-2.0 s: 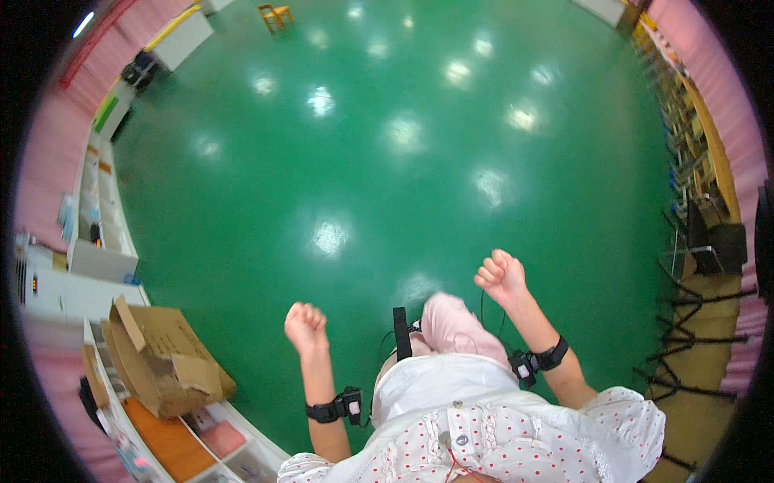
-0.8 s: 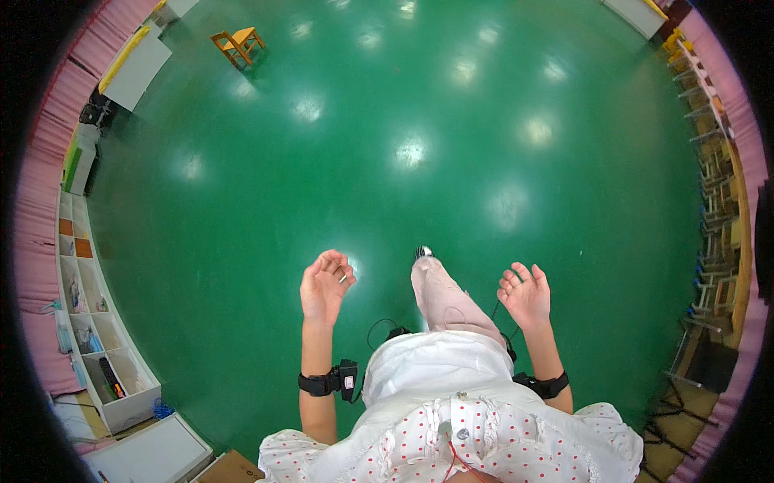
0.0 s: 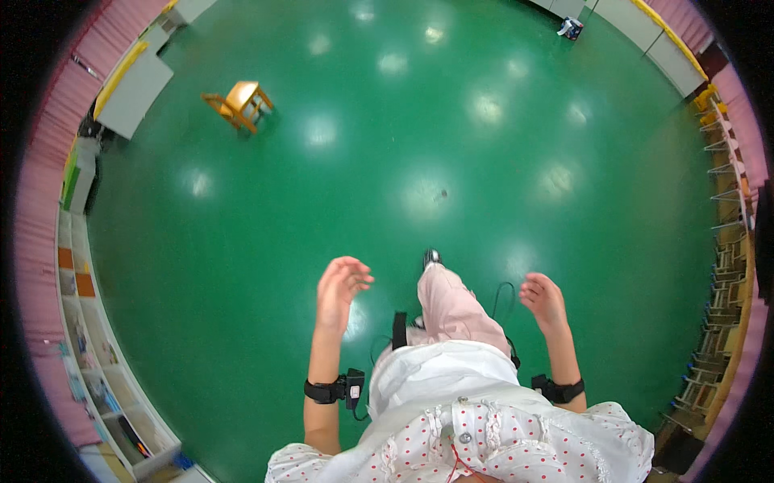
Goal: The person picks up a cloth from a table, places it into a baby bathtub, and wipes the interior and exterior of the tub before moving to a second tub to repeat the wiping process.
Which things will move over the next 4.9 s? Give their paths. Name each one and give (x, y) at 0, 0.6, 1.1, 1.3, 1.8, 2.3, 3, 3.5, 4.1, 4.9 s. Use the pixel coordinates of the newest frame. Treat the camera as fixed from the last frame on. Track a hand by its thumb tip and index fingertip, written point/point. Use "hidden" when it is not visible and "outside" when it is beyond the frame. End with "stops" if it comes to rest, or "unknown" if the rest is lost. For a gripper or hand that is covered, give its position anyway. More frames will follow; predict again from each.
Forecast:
left hand: (344, 269)/(356, 261) (234, 82)/(243, 83) unknown
right hand: (540, 276)/(528, 277) (382, 28)/(377, 31) (406, 6)/(408, 9) outside outside outside outside outside outside outside

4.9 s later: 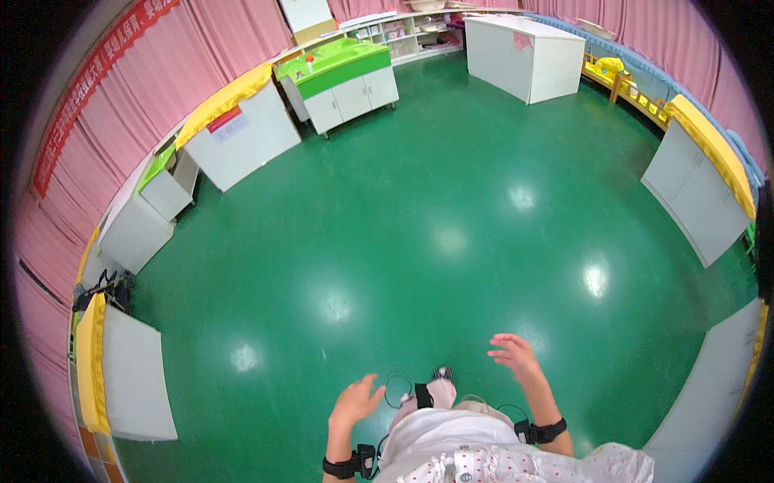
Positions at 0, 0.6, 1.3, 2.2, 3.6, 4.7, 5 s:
left hand: (384, 387)/(374, 375) (439, 142)/(440, 142) (448, 70)/(448, 72) (427, 38)/(427, 40) (425, 14)/(426, 15) (461, 8)/(462, 8) (470, 9)/(471, 9)
right hand: (500, 342)/(493, 338) (511, 140)/(506, 141) (486, 70)/(483, 72) (463, 38)/(461, 40) (442, 19)/(441, 21) (472, 15)/(473, 17) (485, 14)/(486, 15)

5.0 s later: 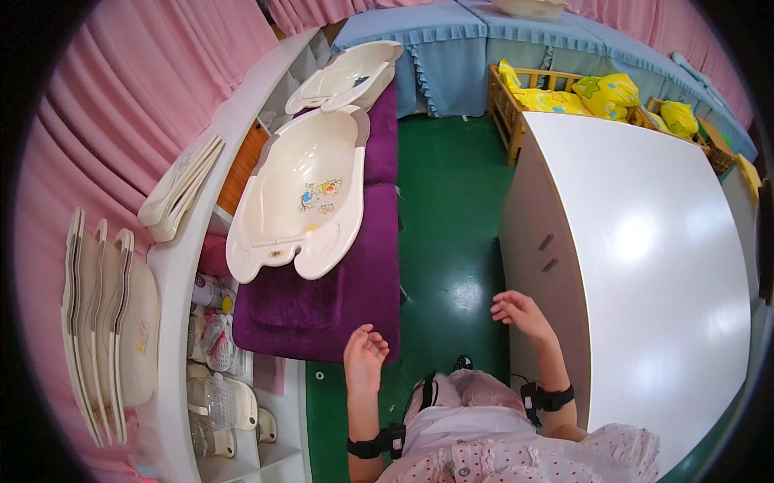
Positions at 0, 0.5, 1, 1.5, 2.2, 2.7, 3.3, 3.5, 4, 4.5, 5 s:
blue-grey patterned cloth: (360, 81) (360, 81) (360, 81) (360, 81) (360, 81) (360, 81) (360, 81) (360, 81) (368, 86) (354, 102) (370, 88)
left hand: (358, 337)/(364, 328) (370, 186)/(374, 184) (395, 94)/(395, 94) (376, 91)/(359, 80) (359, 108)/(349, 104) (389, 98)/(376, 95) (359, 98)/(343, 95) (353, 101)/(336, 99) (353, 101)/(335, 102) unknown
right hand: (498, 304)/(492, 301) (463, 153)/(457, 155) (464, 78)/(461, 81) (421, 72)/(418, 72) (405, 62)/(411, 63) (402, 60)/(409, 57) (379, 70)/(367, 72) (378, 89)/(364, 89) (368, 98)/(363, 94) (371, 120)/(362, 125) (389, 82)/(388, 89)

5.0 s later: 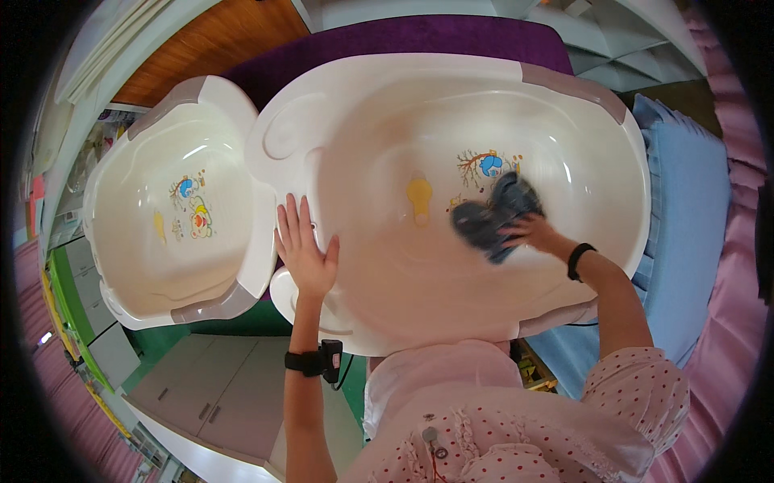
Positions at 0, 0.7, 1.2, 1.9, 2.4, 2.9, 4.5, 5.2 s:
blue-grey patterned cloth: (496, 215) (453, 267) (412, 255) (407, 180) (395, 201) (471, 242) (534, 213) (550, 191)
right hand: (541, 236)/(519, 235) (410, 265)/(405, 257) (419, 294)/(403, 277) (420, 171)/(416, 145) (398, 217)/(379, 196) (500, 245)/(478, 243) (531, 253)/(516, 229) (560, 202)/(551, 180)

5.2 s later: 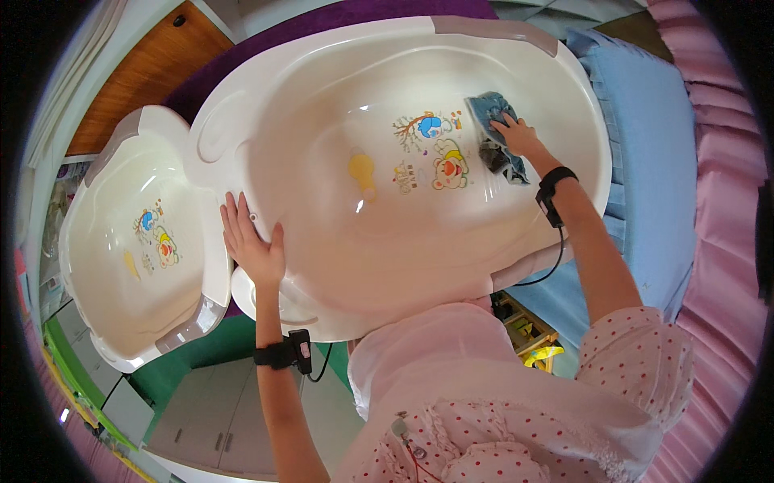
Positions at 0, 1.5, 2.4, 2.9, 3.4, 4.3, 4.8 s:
blue-grey patterned cloth: (497, 136) (386, 231) (407, 246) (519, 219) (440, 238) (544, 208) (369, 258)
right hand: (514, 148)/(500, 129) (414, 239)/(396, 245) (420, 267)/(396, 252) (533, 234)/(526, 225) (446, 255)/(422, 240) (535, 231)/(535, 226) (380, 281)/(363, 262)

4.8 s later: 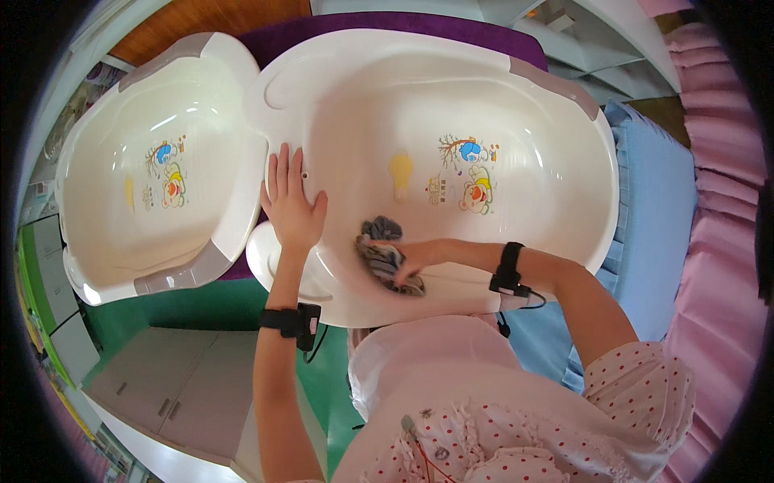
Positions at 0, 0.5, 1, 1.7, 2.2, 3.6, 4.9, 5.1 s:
blue-grey patterned cloth: (387, 255) (395, 252) (462, 251) (551, 169) (525, 140) (559, 156) (574, 205) (561, 234)
right hand: (395, 278)/(377, 258) (385, 272)/(375, 236) (478, 275)/(467, 256) (574, 178)/(560, 172) (546, 174)/(538, 162) (573, 184)/(573, 180) (578, 244)/(578, 234) (554, 270)/(553, 265)

